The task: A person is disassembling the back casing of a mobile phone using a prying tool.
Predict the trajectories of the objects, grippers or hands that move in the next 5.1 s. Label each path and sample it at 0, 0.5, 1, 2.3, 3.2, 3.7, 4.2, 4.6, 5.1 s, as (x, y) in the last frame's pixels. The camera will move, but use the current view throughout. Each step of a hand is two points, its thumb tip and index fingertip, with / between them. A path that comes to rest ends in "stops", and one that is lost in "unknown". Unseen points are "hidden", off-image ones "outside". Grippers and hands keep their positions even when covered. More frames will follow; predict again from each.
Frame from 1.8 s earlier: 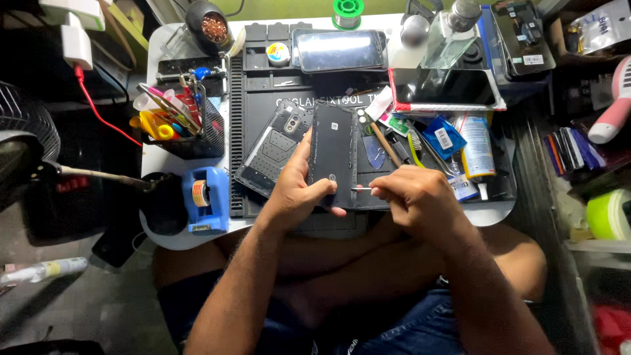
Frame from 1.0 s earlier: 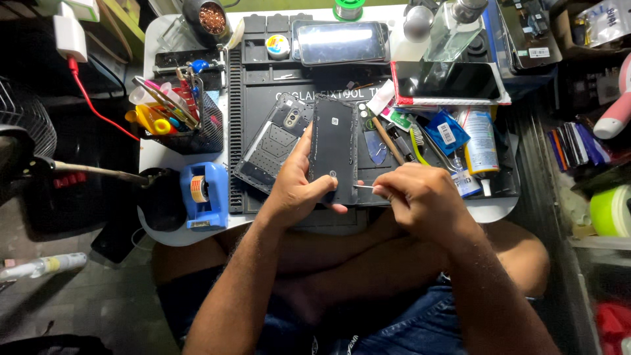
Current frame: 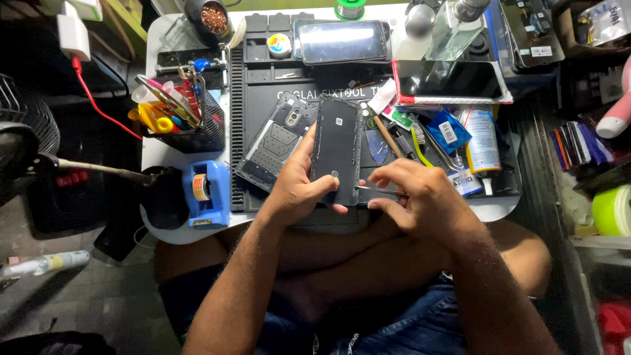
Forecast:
black phone back cover: (336, 150) (337, 151) (338, 151) (347, 160) (347, 160) (350, 165) (348, 159) (347, 160) (343, 151)
thin metal prying tool: (376, 189) (374, 191) (375, 188) (371, 195) (371, 195) (369, 201) (371, 195) (366, 200) (375, 185)
left hand: (339, 184)/(326, 116) (340, 184)/(327, 115) (340, 184)/(328, 116) (338, 195)/(342, 123) (339, 195)/(348, 124) (338, 200)/(352, 129) (340, 192)/(347, 125) (340, 193)/(347, 123) (339, 186)/(336, 120)
right hand: (370, 199)/(370, 185) (370, 196)/(371, 187) (371, 195)/(370, 182) (374, 190)/(374, 201) (371, 194)/(368, 198) (369, 197)/(376, 210) (370, 195)/(371, 199) (365, 193)/(367, 201) (376, 182)/(374, 186)

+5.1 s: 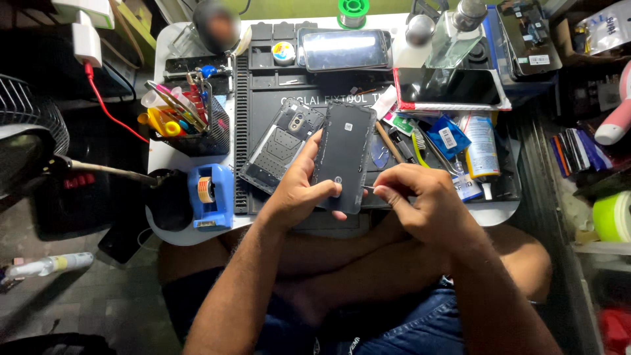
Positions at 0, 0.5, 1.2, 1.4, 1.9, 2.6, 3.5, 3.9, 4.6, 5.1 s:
black phone back cover: (344, 155) (339, 153) (339, 154) (338, 152) (337, 151) (334, 150) (322, 154) stops
thin metal prying tool: (375, 188) (385, 184) (394, 199) (401, 204) (403, 207) (403, 205) (374, 189) (368, 187) (364, 187) (364, 183)
left hand: (340, 189)/(338, 125) (342, 190)/(336, 123) (341, 188)/(333, 123) (341, 189)/(331, 122) (342, 187)/(330, 121) (341, 187)/(325, 122) (337, 186)/(345, 146) stops
right hand: (376, 185)/(374, 189) (383, 179)/(380, 180) (379, 195)/(373, 197) (382, 205)/(373, 204) (381, 215)/(385, 217) (383, 204)/(370, 202) (371, 192)/(364, 184) (369, 187)/(360, 182) (363, 185)/(355, 183) (363, 180)/(355, 177)

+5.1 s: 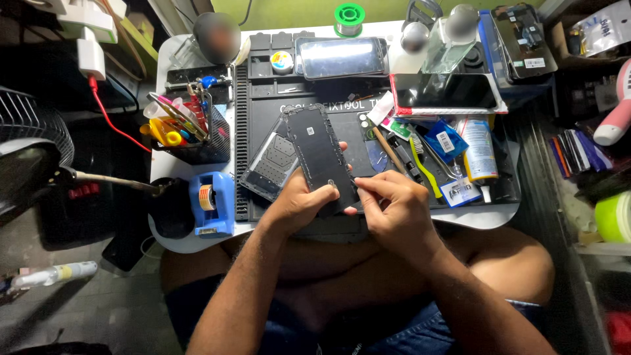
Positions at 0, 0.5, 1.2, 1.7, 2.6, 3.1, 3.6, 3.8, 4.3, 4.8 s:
left hand: (336, 193)/(345, 151) (339, 194)/(350, 152) (338, 196)/(348, 155) (342, 198)/(353, 151) (341, 201)/(353, 157) (337, 201)/(348, 158) (336, 200)/(346, 159) (337, 199)/(347, 156) (335, 196)/(345, 157) (344, 204)/(353, 156)
right hand: (362, 186)/(353, 182) (365, 188)/(357, 184) (363, 184)/(356, 179) (368, 185)/(362, 181) (360, 182)/(358, 182) (360, 185)/(357, 184) (360, 186)/(357, 186) (360, 185)/(355, 186) (362, 183)/(357, 179) (372, 184)/(370, 175)

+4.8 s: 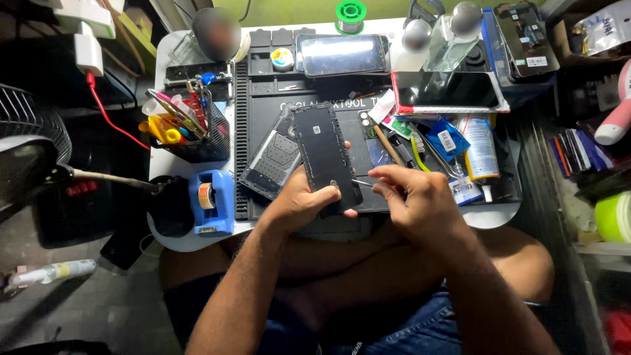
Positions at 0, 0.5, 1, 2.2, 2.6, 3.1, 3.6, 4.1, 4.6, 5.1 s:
left hand: (345, 203)/(354, 155) (345, 199)/(357, 148) (339, 193)/(352, 168) (336, 197)/(340, 139) (337, 196)/(340, 138) (336, 195)/(338, 138) (338, 196)/(339, 138) (337, 196)/(341, 138) (339, 198)/(342, 140) (341, 198)/(349, 173)
right hand: (373, 184)/(371, 175) (374, 196)/(372, 182) (378, 189)/(371, 188) (375, 188)/(367, 191) (371, 187)/(365, 188) (372, 188)/(369, 191) (370, 186)/(366, 187) (369, 188)/(366, 189) (366, 187)/(363, 187) (376, 191)/(373, 188)

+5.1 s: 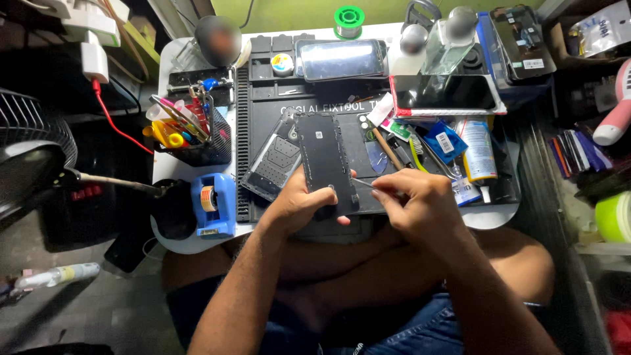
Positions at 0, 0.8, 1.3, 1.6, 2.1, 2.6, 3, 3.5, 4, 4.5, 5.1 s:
black phone back cover: (325, 164) (324, 160) (320, 160) (320, 159) (323, 160) (331, 167) (333, 173) (335, 174) (334, 173) stops
thin metal prying tool: (372, 184) (365, 191) (360, 188) (360, 187) (368, 186) (374, 192) (371, 197) (370, 199) (372, 199) (372, 196) (371, 193)
left hand: (341, 198)/(349, 174) (346, 200)/(349, 174) (342, 200)/(349, 180) (340, 199)/(342, 176) (342, 196)/(343, 173) (340, 204)/(315, 122) (331, 206)/(320, 124) (328, 207)/(325, 124) (330, 205)/(325, 123) (329, 201)/(313, 123) (332, 199)/(313, 126)
right hand: (376, 191)/(373, 189) (371, 198)/(361, 196) (365, 197)/(357, 192) (364, 193)/(356, 188) (374, 194)/(370, 190) (382, 193)/(375, 195) (377, 198)/(367, 196) (378, 198)/(368, 200) (372, 201)/(363, 192) (371, 201)/(364, 187) (374, 198)/(367, 193)

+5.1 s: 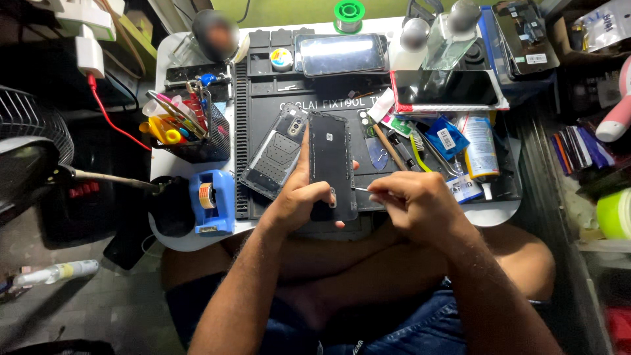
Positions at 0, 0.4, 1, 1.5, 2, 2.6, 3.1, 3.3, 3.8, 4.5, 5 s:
left hand: (331, 197)/(312, 123) (332, 203)/(319, 122) (331, 203)/(320, 122) (329, 205)/(321, 124) (330, 200)/(329, 123) (331, 204)/(331, 123) (331, 208)/(331, 127) (330, 207)/(330, 126) (329, 204)/(327, 124) (327, 199)/(321, 123) (334, 204)/(326, 124)
right hand: (373, 195)/(366, 190) (375, 190)/(369, 192) (376, 190)/(373, 194) (373, 190)/(370, 192) (370, 189)/(367, 199) (366, 191)/(363, 195) (371, 194)/(367, 194) (366, 205)/(363, 187) (365, 205)/(367, 190) (365, 193)/(362, 191) (373, 190)/(373, 193)

